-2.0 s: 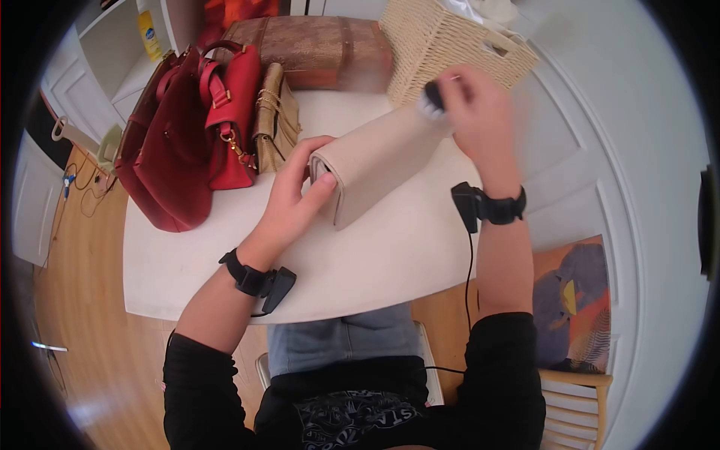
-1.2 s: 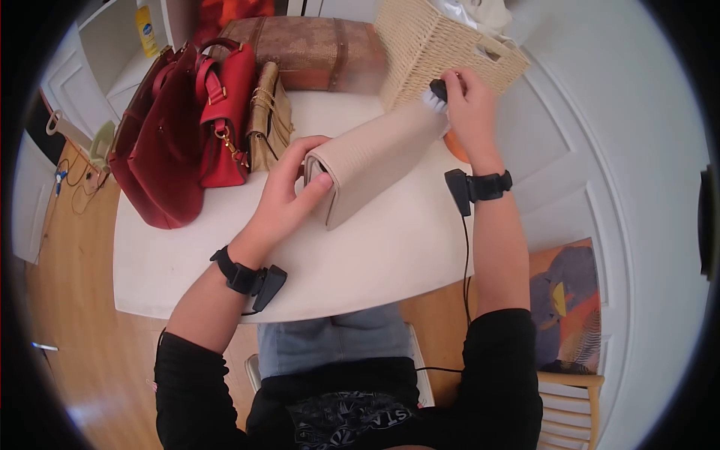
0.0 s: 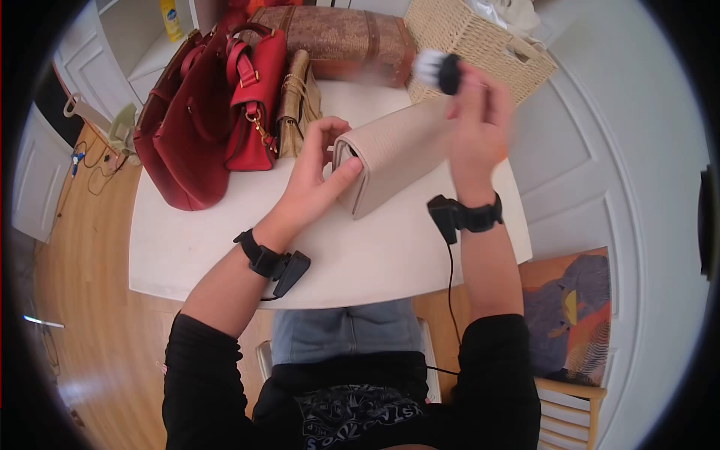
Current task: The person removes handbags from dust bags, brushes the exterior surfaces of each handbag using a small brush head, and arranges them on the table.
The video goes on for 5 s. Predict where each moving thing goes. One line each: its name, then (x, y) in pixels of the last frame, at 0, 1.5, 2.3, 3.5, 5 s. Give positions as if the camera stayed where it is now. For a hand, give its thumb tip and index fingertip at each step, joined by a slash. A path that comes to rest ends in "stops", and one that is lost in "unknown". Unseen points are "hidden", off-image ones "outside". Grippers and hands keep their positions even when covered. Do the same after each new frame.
small black brush head with white bristles: (440, 72) (467, 136) (418, 122) (412, 219) (397, 233)
left hand: (360, 163)/(348, 127) (343, 142)/(334, 108) (384, 200)/(410, 167) (381, 214)/(402, 149) (378, 216)/(403, 149)
right hand: (470, 84)/(458, 79) (475, 142)/(474, 141) (432, 133)/(425, 129) (427, 241)/(437, 242) (417, 242)/(417, 235)

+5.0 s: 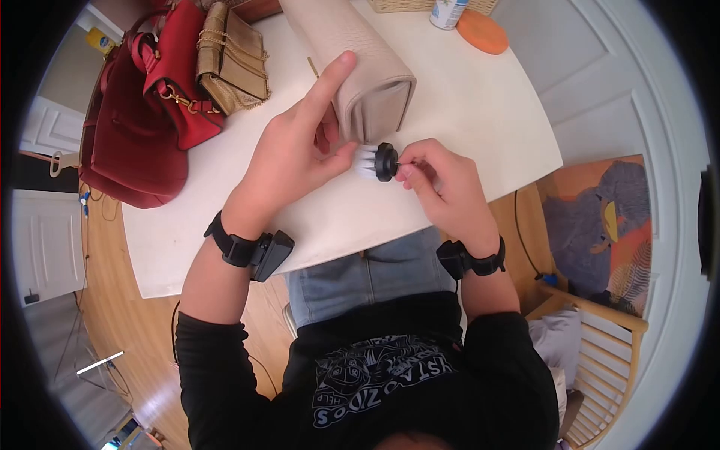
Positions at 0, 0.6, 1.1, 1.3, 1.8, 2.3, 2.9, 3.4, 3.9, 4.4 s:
beige leather handbag with gold clasp: (351, 54) (351, 53) (350, 55) (347, 53) (344, 52) (327, 50) (365, 78) (379, 83) (382, 75) (388, 89)
small black brush head with white bristles: (379, 162) (428, 127) (409, 146) (440, 133) (421, 134) (449, 138) (513, 111) (501, 112) (504, 117) (463, 185)
left hand: (346, 147)/(345, 54) (344, 148)/(345, 54) (341, 148)/(346, 56) (339, 146)/(344, 55) (336, 148)/(341, 56) (303, 121)/(294, 33) (271, 110)/(278, 68) (276, 99)/(280, 71) (263, 85)/(260, 40) (315, 104)/(274, 25)
right hand: (409, 168)/(407, 160) (457, 138)/(455, 130) (441, 149)/(436, 143) (468, 135)/(462, 128) (450, 137)/(445, 133) (477, 135)/(472, 134) (520, 129)/(519, 113) (509, 124)/(504, 106) (512, 131)/(509, 115) (486, 173)/(481, 169)

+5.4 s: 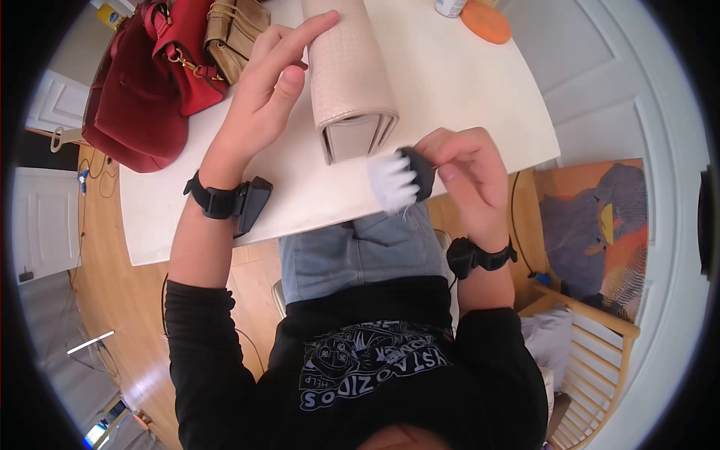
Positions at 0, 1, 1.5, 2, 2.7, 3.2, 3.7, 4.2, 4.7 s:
beige leather handbag with gold clasp: (349, 65) (339, 64) (336, 66) (330, 65) (331, 65) (322, 11) outside outside (325, 0)
small black brush head with white bristles: (404, 178) (385, 169) (384, 189) (354, 169) (345, 187) (476, 21) outside (388, 1) (372, 21)
left hand: (305, 73)/(327, 20) (305, 74)/(327, 23) (303, 73)/(326, 21) (299, 73)/(327, 21) (300, 69)/(329, 22) (361, 148)/(341, 22) (265, 55)/(272, 15) (273, 55)/(248, 17) (271, 55)/(243, 17)
right hand: (438, 168)/(435, 161) (418, 169)/(412, 160) (420, 185)/(415, 180) (392, 166)/(386, 158) (381, 194)/(376, 188) (521, 37)/(514, 41) outside (427, 0)/(423, 4) (405, 11)/(401, 16)

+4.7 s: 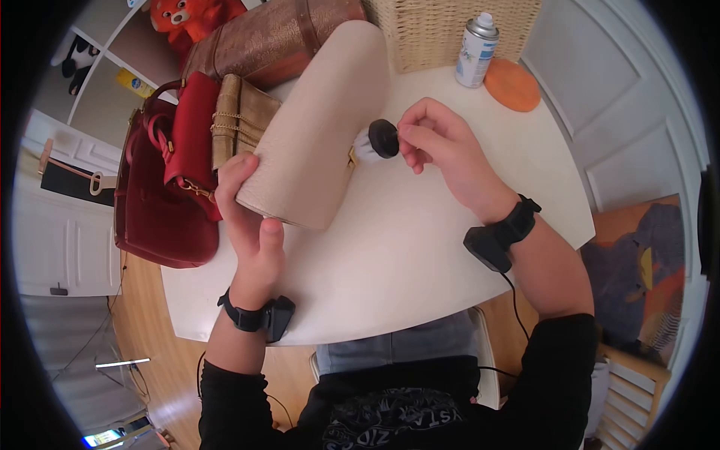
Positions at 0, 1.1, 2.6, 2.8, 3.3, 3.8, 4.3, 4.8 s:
small black brush head with white bristles: (378, 139) (344, 219) (390, 121) (407, 91) (408, 98) (404, 92) (402, 106) (381, 147)
right hand: (414, 121)/(410, 127) (360, 215)/(362, 206) (413, 119)/(413, 116) (428, 104)/(426, 102) (426, 107)/(425, 104) (431, 99)/(428, 97) (433, 102)/(428, 106) (407, 125)/(408, 132)

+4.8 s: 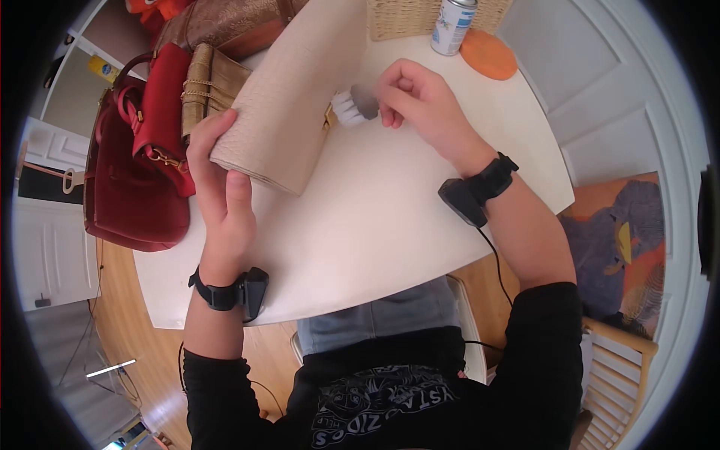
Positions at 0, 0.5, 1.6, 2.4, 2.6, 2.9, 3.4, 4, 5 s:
beige leather handbag with gold clasp: (295, 96) (292, 96) hidden (281, 107) (277, 107) (275, 107) (272, 106) (270, 108) (265, 103)
small black brush head with white bristles: (357, 105) (351, 119) (358, 100) (357, 90) (340, 124) (359, 89) (336, 134) (337, 139) (375, 95)
right hand: (384, 82)/(384, 89) (369, 104)/(372, 106) (378, 88)/(380, 90) (373, 94)/(375, 84) (358, 127)/(357, 117) (371, 96)/(372, 91) (353, 130)/(357, 125) (355, 126)/(360, 121) (392, 75)/(399, 83)

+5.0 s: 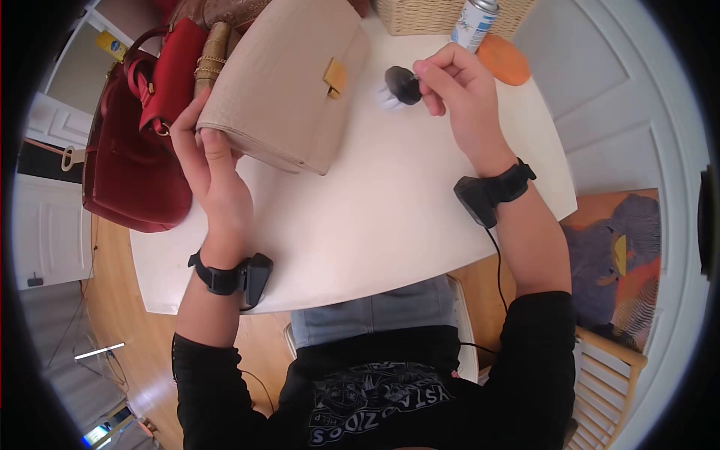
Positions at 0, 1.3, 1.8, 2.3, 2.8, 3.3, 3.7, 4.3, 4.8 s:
beige leather handbag with gold clasp: (287, 84) (303, 97) (310, 100) (307, 101) (306, 105) (315, 101) (304, 100) (360, 119) (283, 224)
small black brush head with white bristles: (399, 87) (405, 72) (387, 108) (369, 136) (379, 129) (394, 80) (436, 63) (454, 75) (472, 88)
left hand: (203, 127)/(207, 96) (202, 131)/(215, 102) (201, 131)/(215, 100) (199, 132)/(215, 100) (204, 133)/(221, 98) (213, 129)/(226, 95) (256, 142)/(222, 96) (277, 201)/(260, 120) (215, 303)/(181, 228)
right hand: (419, 69)/(424, 78) (410, 72)/(418, 77) (397, 94)/(410, 97) (382, 125)/(395, 122) (396, 109)/(402, 109) (415, 72)/(422, 78) (449, 45)/(453, 51) (461, 65)/(470, 64) (395, 245)/(335, 144)

